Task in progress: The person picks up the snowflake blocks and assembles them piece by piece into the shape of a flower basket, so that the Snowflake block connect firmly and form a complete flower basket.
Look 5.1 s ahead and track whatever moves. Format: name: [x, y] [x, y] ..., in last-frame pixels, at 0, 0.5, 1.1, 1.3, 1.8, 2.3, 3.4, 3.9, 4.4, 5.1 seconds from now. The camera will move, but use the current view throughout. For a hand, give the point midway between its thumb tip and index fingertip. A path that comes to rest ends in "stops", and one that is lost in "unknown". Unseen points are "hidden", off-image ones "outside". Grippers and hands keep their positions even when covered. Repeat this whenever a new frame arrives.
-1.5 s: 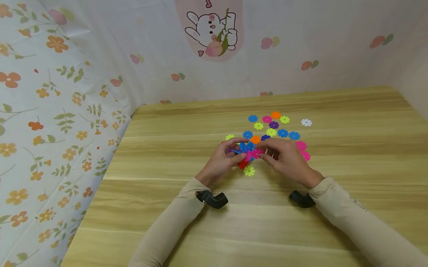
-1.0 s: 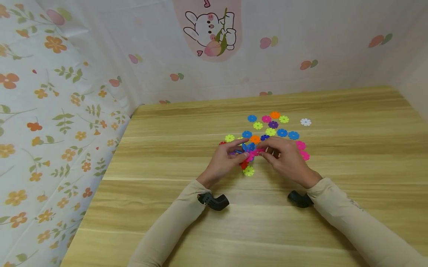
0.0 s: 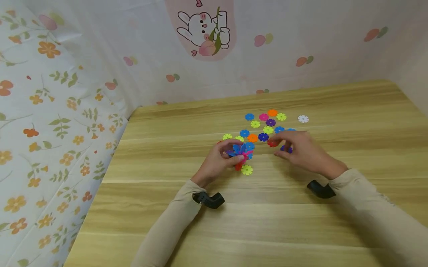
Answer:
pink snowflake block: [248, 154] [245, 147] [250, 144] [250, 144] hidden hidden hidden hidden hidden hidden
pink snowflake block: [301, 152] [301, 151] [265, 149] [258, 149] [252, 149] hidden hidden hidden hidden hidden
pink snowflake block: [296, 143] [296, 143] [296, 143] [296, 143] [296, 143] [296, 142] [256, 151] [251, 152] stops
left hand: [247, 150] [245, 143] [254, 149] [254, 148] [255, 147] [244, 151] [255, 151] [255, 151] [253, 151] [257, 154]
right hand: [275, 150] [298, 153] [270, 151] [263, 150] [256, 151] [295, 144] [262, 153] [257, 154] [256, 153] [255, 157]

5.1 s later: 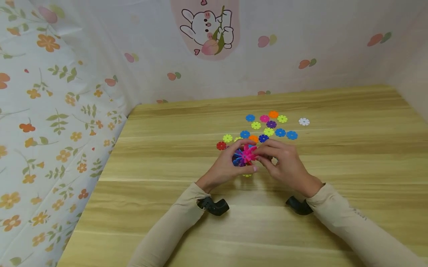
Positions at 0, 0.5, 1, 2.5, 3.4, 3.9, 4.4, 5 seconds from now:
dark blue snowflake block: hidden hidden hidden [260, 143] [257, 148] [255, 158] stops
red snowflake block: [272, 144] [272, 144] [272, 144] hidden hidden [272, 151] [263, 145] [254, 149]
left hand: [259, 156] [248, 140] [248, 139] [251, 147] [252, 148] [247, 152] [245, 147] [249, 146]
right hand: [257, 159] [258, 153] [256, 156] [264, 144] [261, 138] [274, 152] [265, 143] [255, 148]

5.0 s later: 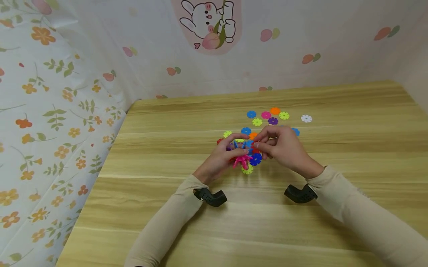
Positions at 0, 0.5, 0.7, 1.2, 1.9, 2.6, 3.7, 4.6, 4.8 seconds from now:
multicolored snowflake block assembly: [241, 155] [240, 155] [239, 151] [235, 150] [236, 150] [238, 151] [236, 152] stops
dark blue snowflake block: [255, 159] [252, 160] [243, 154] [234, 155] [234, 156] [239, 160] [235, 161] [227, 158] [227, 157]
red snowflake block: [255, 147] [253, 150] [251, 149] [245, 150] [247, 152] [250, 153] [247, 157] [239, 158] [238, 156]
light blue snowflake block: hidden hidden [248, 155] [248, 155] [252, 157] [253, 140] [249, 146] stops
left hand: [250, 144] [248, 144] [238, 136] [239, 139] [243, 140] [246, 141] [242, 143] [241, 140] [242, 139]

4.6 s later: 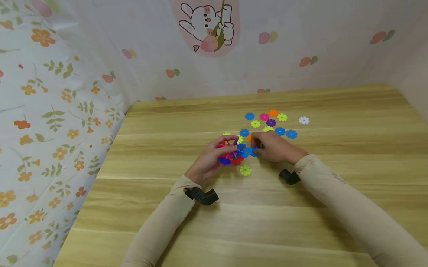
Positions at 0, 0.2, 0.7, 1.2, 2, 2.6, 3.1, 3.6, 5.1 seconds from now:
dark blue snowflake block: [225, 160] [224, 159] [229, 160] [231, 163] [231, 165] [228, 154] [215, 152] hidden hidden
red snowflake block: [237, 160] [236, 157] [241, 159] [242, 162] [243, 165] [237, 159] [223, 162] [226, 160] [232, 163]
light blue snowflake block: [246, 152] [244, 149] [249, 152] [250, 154] [251, 157] [248, 154] [233, 162] [237, 160] [242, 164]
light blue snowflake block: [255, 152] [257, 149] [252, 141] [251, 145] [248, 147] [244, 151] [242, 154] [246, 154] [252, 159]
light blue snowflake block: [292, 134] [292, 134] [292, 134] [292, 134] [292, 134] [292, 134] [291, 134] [291, 134] [252, 144]
left hand: [239, 142] [240, 141] [243, 142] [245, 143] [246, 146] [234, 139] [235, 146] [241, 149] [247, 150]
right hand: [257, 151] [258, 145] [255, 137] [253, 142] [250, 143] [255, 143] [268, 146] [293, 136] [255, 145]

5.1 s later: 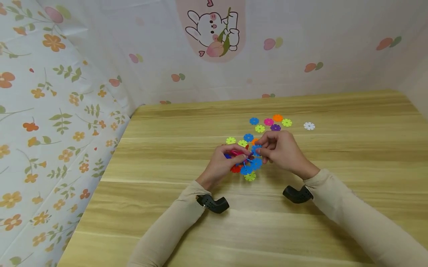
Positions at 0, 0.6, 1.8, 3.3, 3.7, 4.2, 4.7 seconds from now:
multicolored snowflake block assembly: [242, 159] [242, 161] [243, 157] [241, 153] [243, 153] [244, 153] [241, 149]
dark blue snowflake block: hidden hidden [227, 150] [227, 142] [229, 143] [231, 141] [232, 135]
light blue snowflake block: [256, 150] [255, 156] [258, 158] hidden hidden hidden hidden
dark blue snowflake block: [267, 143] [267, 143] [269, 144] [258, 145] stops
left hand: [251, 155] [247, 154] [243, 147] [241, 141] [244, 142] [245, 141] [243, 135]
right hand: [259, 151] [277, 142] [271, 145] [262, 143] stops

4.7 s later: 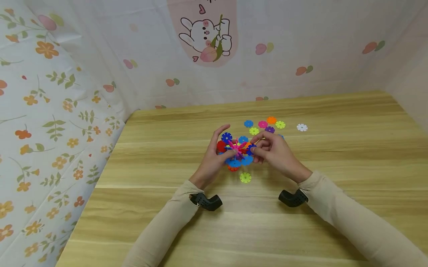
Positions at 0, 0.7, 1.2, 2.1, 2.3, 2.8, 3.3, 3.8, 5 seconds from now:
dark blue snowflake block: [227, 138] [226, 140] [227, 143] [231, 144] stops
dark blue snowflake block: [251, 150] [248, 150] [249, 151] [252, 156] [252, 156] [253, 157] [255, 159] [254, 157] [251, 162]
light blue snowflake block: hidden hidden [278, 138] [274, 142] [270, 142] [257, 142] [254, 144] [253, 146] [252, 152]
left hand: [237, 138] [236, 145] [236, 145] [240, 146] stops
right hand: [254, 148] [269, 137] [284, 138] [276, 140] [272, 141] [261, 140] [257, 142] [256, 144] [283, 128]

